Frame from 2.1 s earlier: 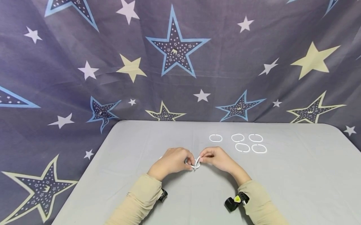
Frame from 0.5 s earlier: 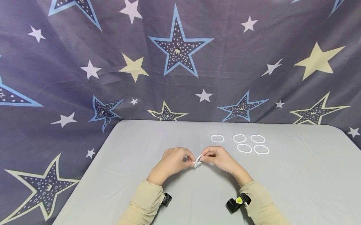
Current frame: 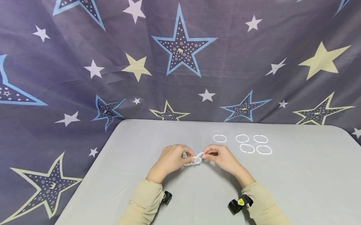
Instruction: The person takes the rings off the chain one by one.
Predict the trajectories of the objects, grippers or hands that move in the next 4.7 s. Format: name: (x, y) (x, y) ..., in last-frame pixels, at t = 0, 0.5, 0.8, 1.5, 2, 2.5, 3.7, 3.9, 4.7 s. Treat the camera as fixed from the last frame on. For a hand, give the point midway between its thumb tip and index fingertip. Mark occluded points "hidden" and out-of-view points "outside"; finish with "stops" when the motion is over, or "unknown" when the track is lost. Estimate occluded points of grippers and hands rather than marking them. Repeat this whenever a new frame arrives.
white plastic ring: (199, 157) (198, 156) (198, 154) (200, 154) (199, 155) (199, 157) (202, 157) (204, 155) (216, 146)
white plastic ring: (193, 160) (193, 157) (192, 155) (191, 152) (192, 151) (191, 151) (189, 150) stops
chain of white plastic rings: (191, 162) (188, 161) (187, 160) (186, 159) (186, 158) (187, 158) (185, 159) stops
left hand: (190, 158) (187, 153) (187, 152) (185, 149) (185, 148) (185, 148) (183, 146) stops
right hand: (199, 155) (198, 154) (199, 154) (199, 155) (199, 157) (200, 159) (203, 155) (204, 153) (216, 143)

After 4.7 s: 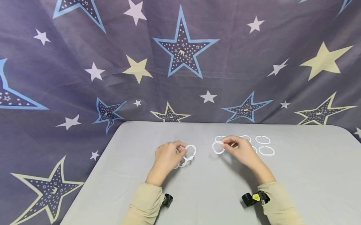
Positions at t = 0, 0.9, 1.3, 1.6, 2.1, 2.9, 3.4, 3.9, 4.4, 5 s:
white plastic ring: (218, 148) (228, 149) (227, 148) stops
right hand: (218, 144) (224, 143) (222, 143) (219, 143) (218, 145) (219, 143) (216, 145) (212, 147) (204, 153) (194, 156)

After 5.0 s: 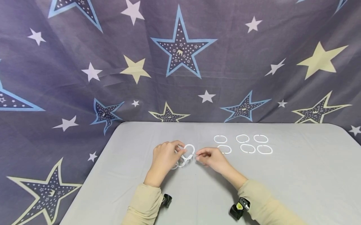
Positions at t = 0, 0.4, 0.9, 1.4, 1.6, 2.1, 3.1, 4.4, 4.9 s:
white plastic ring: (188, 151) (185, 150) (184, 149) (183, 151) (182, 154) (181, 156) (177, 157) (174, 159) (173, 157)
chain of white plastic rings: (182, 161) (177, 162) (176, 163) stops
left hand: (182, 148) (178, 146) (177, 146) (176, 148) (176, 151) (175, 155) (169, 153) (166, 156) (166, 156)
right hand: (193, 156) (187, 155) (183, 155) stops

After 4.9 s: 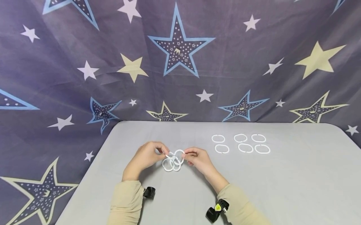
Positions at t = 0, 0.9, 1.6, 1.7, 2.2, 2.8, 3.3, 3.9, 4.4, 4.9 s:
white plastic ring: (171, 157) (169, 155) (170, 148) (170, 147) (172, 145) (175, 141) (180, 137) (181, 136) (192, 137) (199, 139)
left hand: (164, 155) (162, 152) (168, 144) (169, 144) (172, 141) (175, 137) (180, 134) (182, 134) (191, 134) (199, 135)

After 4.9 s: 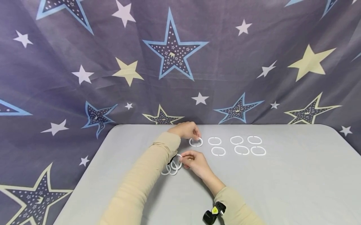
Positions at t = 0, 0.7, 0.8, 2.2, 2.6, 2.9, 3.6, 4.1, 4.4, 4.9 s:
left hand: (196, 138) (196, 137) (195, 136) (170, 148) (166, 156) (167, 162) stops

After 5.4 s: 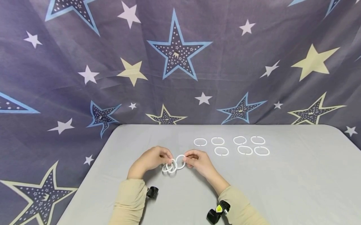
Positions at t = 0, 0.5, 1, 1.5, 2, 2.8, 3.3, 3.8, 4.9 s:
white plastic ring: (180, 162) (181, 161) (182, 159) (188, 157) (194, 155) (200, 150) (202, 151) stops
right hand: (180, 157) (181, 157) (182, 155) (187, 151) (190, 148) (194, 143) stops

